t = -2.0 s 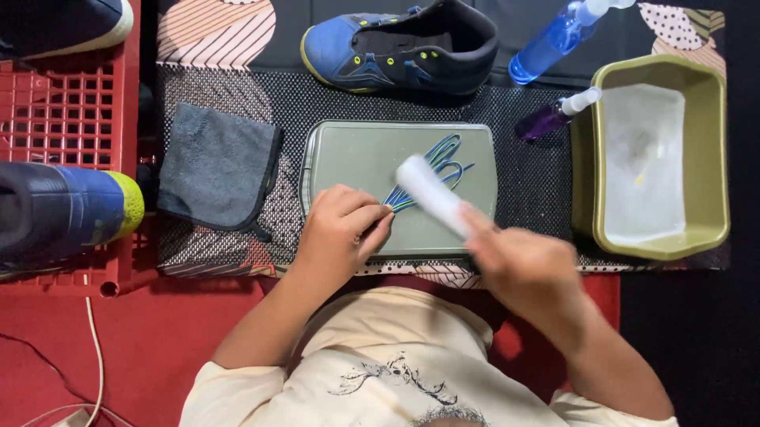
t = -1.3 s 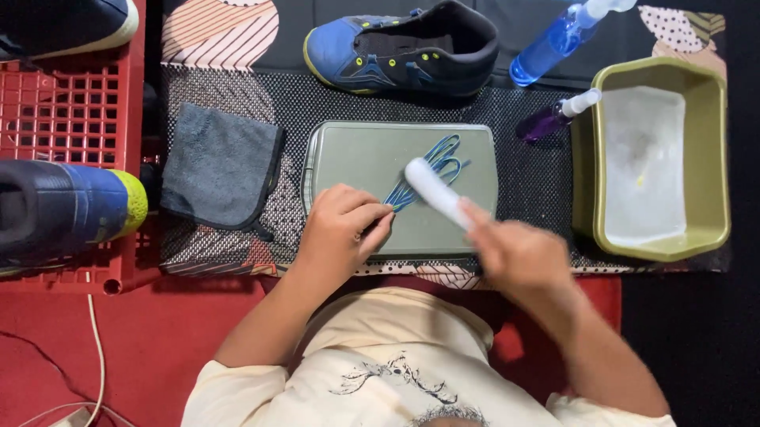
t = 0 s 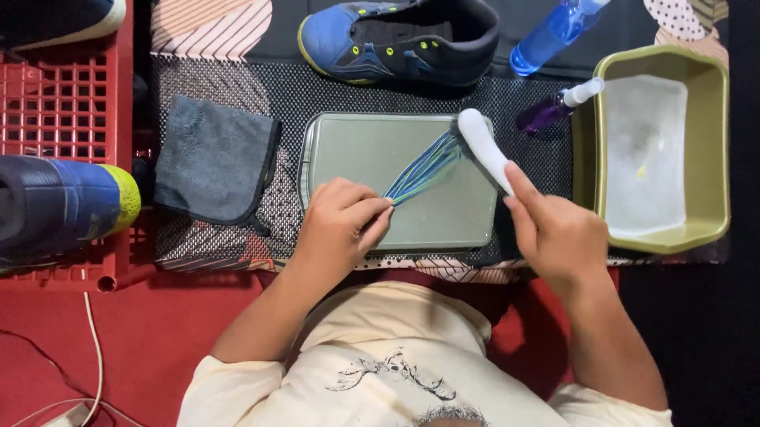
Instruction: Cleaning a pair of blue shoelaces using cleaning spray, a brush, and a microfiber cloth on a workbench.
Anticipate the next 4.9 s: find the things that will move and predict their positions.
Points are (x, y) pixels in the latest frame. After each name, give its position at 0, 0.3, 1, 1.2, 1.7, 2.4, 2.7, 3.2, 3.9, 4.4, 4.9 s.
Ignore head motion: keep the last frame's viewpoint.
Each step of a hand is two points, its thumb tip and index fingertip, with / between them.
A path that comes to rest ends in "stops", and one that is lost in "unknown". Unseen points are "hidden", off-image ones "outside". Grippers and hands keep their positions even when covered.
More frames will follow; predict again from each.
white cleaning brush: (489, 151) (496, 143) (428, 190) (505, 141) (637, 196) (615, 215) (612, 205) (622, 201) hidden hidden hidden
blue and green shoelaces: (420, 170) (421, 167) (432, 159) (423, 171) (421, 173) (421, 173) (418, 172) (432, 176) (414, 190) stops
left hand: (387, 209)/(389, 209) (386, 209)/(387, 209) (384, 207)/(387, 209) (387, 212)/(388, 208) (386, 216)/(385, 212) (388, 217)/(384, 211) (392, 215)/(382, 193) (395, 203)/(392, 193) (382, 195)/(386, 189) (384, 193)/(384, 197) (396, 198)/(387, 182)
right hand: (505, 211)/(497, 186) (506, 208)/(502, 183) (475, 233)/(457, 202) (524, 196)/(520, 161) (638, 224)/(658, 218) (639, 226)/(639, 224) (634, 225)/(634, 231) (472, 193)/(470, 180) (428, 189)/(436, 182) (431, 192)/(428, 177) (449, 190)/(438, 188)

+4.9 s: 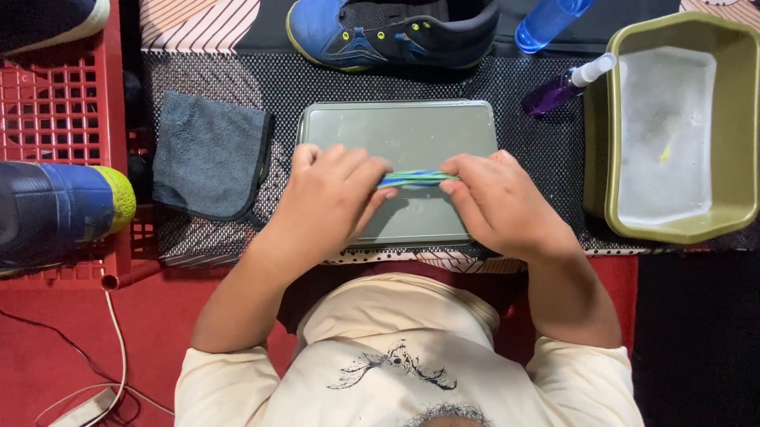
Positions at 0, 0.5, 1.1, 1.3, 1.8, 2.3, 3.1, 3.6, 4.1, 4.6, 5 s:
blue and green shoelaces: (416, 178) (419, 171) (411, 161) (407, 159) (405, 159) (402, 165) (423, 171) (420, 172) (376, 203) (396, 204) (410, 194)
gray microfiber cloth: (210, 155) (210, 155) (210, 155) (210, 155) (224, 152) (213, 158) (193, 175) (154, 198) (250, 190) (322, 176) (334, 179)
left hand: (392, 191)/(383, 174) (381, 185)/(391, 154) (223, 141)/(217, 121) (198, 142)/(169, 113) (211, 134)/(173, 111) (171, 141)/(171, 146) (201, 175)/(196, 201) (261, 176)/(252, 184) (307, 207)/(304, 196) (360, 188)/(342, 203) (356, 189)/(333, 210)
right hand: (448, 181)/(438, 179) (456, 173)/(445, 178) (450, 166)/(442, 171) (449, 168)/(444, 167) (444, 167)/(439, 167) (439, 167)/(435, 163) (492, 183)/(494, 176) (508, 177)/(511, 180) (394, 201)/(393, 209) (372, 184)/(383, 159) (437, 158)/(454, 165)

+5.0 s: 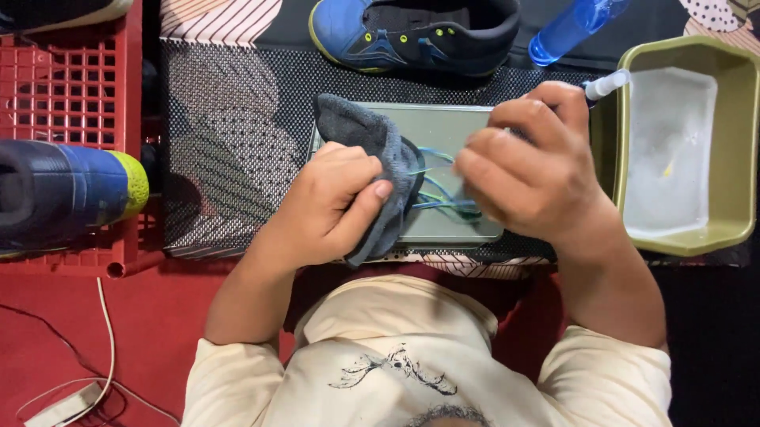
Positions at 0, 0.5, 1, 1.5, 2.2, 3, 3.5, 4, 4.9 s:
blue and green shoelaces: (435, 190) (422, 218) (448, 180) (459, 216) (428, 225) (434, 209) (480, 200) (568, 199) (447, 206)
gray microfiber cloth: (380, 166) (376, 155) (374, 156) (403, 165) (418, 158) (417, 155) (396, 161) (416, 156) (413, 158)
left hand: (381, 183)/(355, 203) (394, 199)/(362, 212) (375, 204)/(338, 214) (390, 208)/(360, 213) (409, 219)/(379, 219) (397, 208)/(376, 214) (354, 177)/(321, 187) (404, 211)/(374, 216) (391, 211)/(361, 217)
right hand: (466, 155)/(479, 164) (415, 184)/(447, 188) (506, 191)/(525, 165) (487, 219)/(509, 229) (429, 218)/(448, 220) (427, 217)/(443, 193) (536, 211)/(540, 222) (426, 216)/(449, 209) (467, 242)/(471, 198)

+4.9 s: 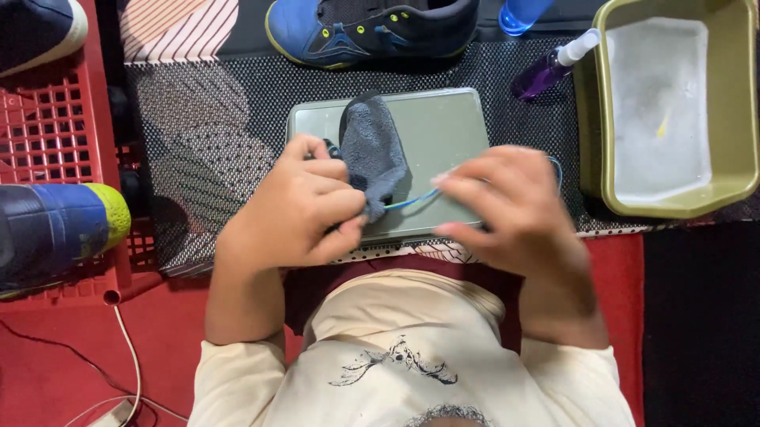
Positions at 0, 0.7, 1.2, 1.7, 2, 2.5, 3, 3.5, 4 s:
blue and green shoelaces: (413, 199) (475, 212) (494, 169) (390, 195) (526, 188) (524, 190) (497, 235) stops
gray microfiber cloth: (372, 154) (360, 159) (345, 175) (365, 160) (303, 165) (298, 168) (373, 227) (364, 204) (403, 160)
left hand: (359, 210)/(330, 219) (316, 187)/(283, 199) (306, 177)/(283, 191) (337, 194)/(311, 206) (242, 169)/(229, 192) (214, 155)/(258, 131) (315, 223)/(380, 178) (274, 188)/(329, 186) (331, 149)/(393, 149)
right hand: (440, 233)/(442, 186) (531, 229)/(534, 225) (534, 171)/(545, 139) (397, 193)/(433, 198) (592, 162)/(593, 166) (539, 201)/(535, 179) (458, 201)/(441, 99) (503, 183)/(520, 153) (456, 115)/(486, 72)

